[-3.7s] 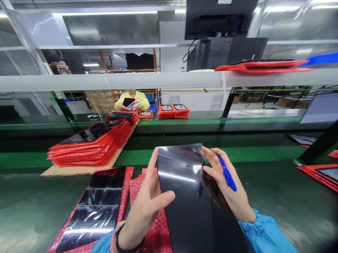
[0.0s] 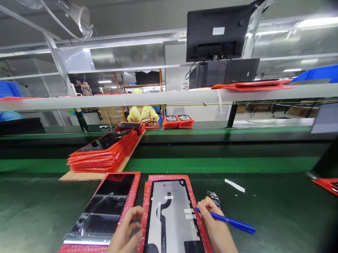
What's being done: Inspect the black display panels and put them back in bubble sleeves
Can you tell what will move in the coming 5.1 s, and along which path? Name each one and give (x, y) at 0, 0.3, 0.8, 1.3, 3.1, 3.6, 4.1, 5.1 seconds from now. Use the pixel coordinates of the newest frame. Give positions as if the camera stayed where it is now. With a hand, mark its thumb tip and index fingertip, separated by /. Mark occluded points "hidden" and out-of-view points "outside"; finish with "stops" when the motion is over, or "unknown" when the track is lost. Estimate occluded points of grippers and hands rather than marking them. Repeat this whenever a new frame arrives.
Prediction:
black display panel: (171, 218) (172, 218) (174, 214) (174, 193) (169, 178) (165, 176) (165, 173) (184, 179)
blue pen: (226, 220) (228, 221) (226, 215) (236, 201) (224, 192) (204, 197) (185, 202) (229, 195)
left hand: (139, 218)/(141, 211) (145, 216)/(145, 205) (162, 203)/(159, 194) (162, 181)/(154, 167) (154, 166)/(147, 152) stops
right hand: (198, 201)/(204, 215) (200, 204)/(205, 216) (201, 201)/(205, 213) (209, 179)/(200, 173) (206, 167)/(201, 160) unknown

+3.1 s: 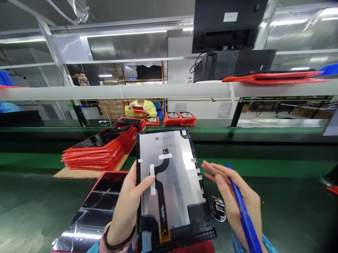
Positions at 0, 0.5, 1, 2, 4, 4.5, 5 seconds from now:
black display panel: (172, 186) (168, 183) (168, 180) (191, 189) (159, 179) (162, 179) (166, 186)
blue pen: (243, 211) (217, 215) (193, 220) (253, 217) (263, 222) (244, 216) (221, 222)

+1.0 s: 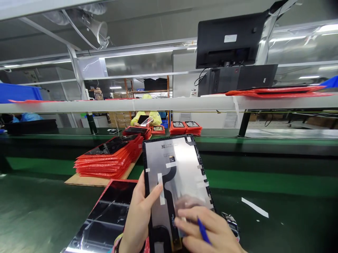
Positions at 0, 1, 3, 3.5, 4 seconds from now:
black display panel: (177, 190) (200, 200) (170, 188) (172, 188) (176, 195)
blue pen: (203, 232) (266, 232) (275, 236) (256, 231) (232, 236)
right hand: (188, 248)/(179, 245) (242, 222)/(213, 190) (226, 209)/(212, 210) (212, 210)/(208, 218) (203, 215)/(193, 191)

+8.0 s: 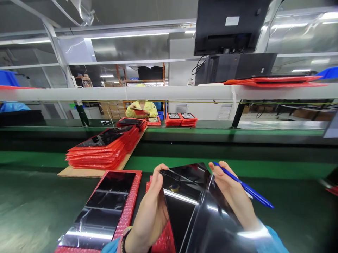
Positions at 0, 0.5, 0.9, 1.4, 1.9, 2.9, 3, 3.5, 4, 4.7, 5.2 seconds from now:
black display panel: (193, 211) (194, 214) (193, 212) (195, 211) (200, 208) (177, 224) (181, 226) (180, 226) (179, 226) (167, 225) (96, 219)
red bubble sleeve: (165, 238) (165, 238) (165, 238) (165, 238) (165, 238) (165, 238) (165, 238) (191, 231) (190, 231) (168, 230) (101, 222)
blue pen: (245, 186) (241, 183) (239, 180) (244, 182) (260, 200) (238, 211) (238, 212) (229, 246) (223, 248) (225, 243) (243, 249)
left hand: (160, 173)/(165, 166) (172, 178)/(159, 158) (171, 179)/(171, 163) (171, 183)/(172, 162) (166, 197)/(173, 167) (159, 204)/(150, 192) (163, 209)/(151, 193) (149, 221)/(145, 213) (157, 221)/(148, 224) (149, 211)/(149, 189) (95, 196)/(97, 186)
right hand: (215, 170)/(222, 167) (219, 159)/(214, 159) (215, 160)/(214, 163) (214, 164)/(222, 166) (226, 173)/(241, 167) (221, 199)/(217, 195) (222, 198)/(218, 194) (209, 232)/(202, 221) (208, 238)/(199, 225) (211, 234)/(205, 224) (228, 228)/(208, 223)

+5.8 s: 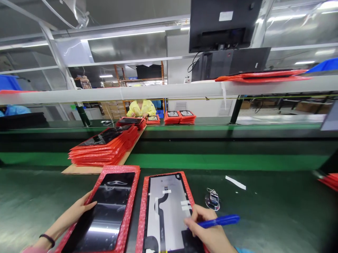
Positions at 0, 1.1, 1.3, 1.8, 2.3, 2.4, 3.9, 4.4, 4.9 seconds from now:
black display panel: (105, 211) (112, 182) stops
black display panel: (169, 213) (170, 213) (170, 210) (172, 187) (165, 172) (162, 173) stops
red bubble sleeve: (108, 212) (110, 176) stops
blue pen: (215, 222) (212, 216) (213, 217) (238, 194) (232, 191) (230, 193) (237, 211) (237, 211) (235, 208)
left hand: (100, 197)/(101, 189) (156, 201)/(154, 195) (166, 200)/(165, 192) (160, 172)/(153, 156) (147, 158)/(139, 146) (146, 159)/(137, 147) unknown
right hand: (184, 217)/(196, 228) (185, 206)/(191, 216) (187, 206)/(190, 213) (209, 169)/(198, 169) (201, 177)/(194, 170) (199, 184)/(193, 171) (201, 195)/(192, 178) (204, 199)/(195, 178) (200, 190)/(194, 175)

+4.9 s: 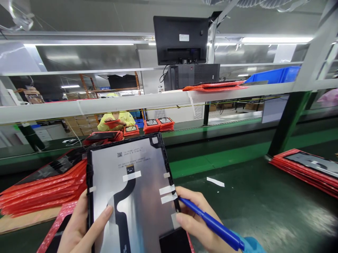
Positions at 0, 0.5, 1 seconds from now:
black display panel: (135, 200) (141, 200) (143, 200)
blue pen: (212, 223) (212, 221) (218, 212)
left hand: (113, 196)/(97, 178) (118, 197)/(104, 179) (123, 193)/(114, 176)
right hand: (177, 212)/(171, 193) (173, 195)/(182, 211) (178, 191)/(177, 200)

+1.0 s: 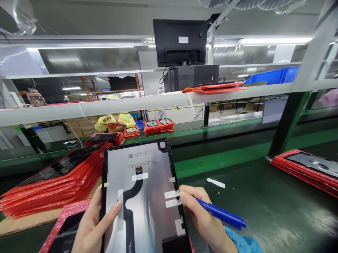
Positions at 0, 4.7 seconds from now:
black display panel: (144, 200) (135, 207)
blue pen: (218, 212) (198, 233)
left hand: (124, 193)/(115, 177) (90, 207)/(97, 208)
right hand: (178, 191)/(177, 201) (157, 246)/(150, 205)

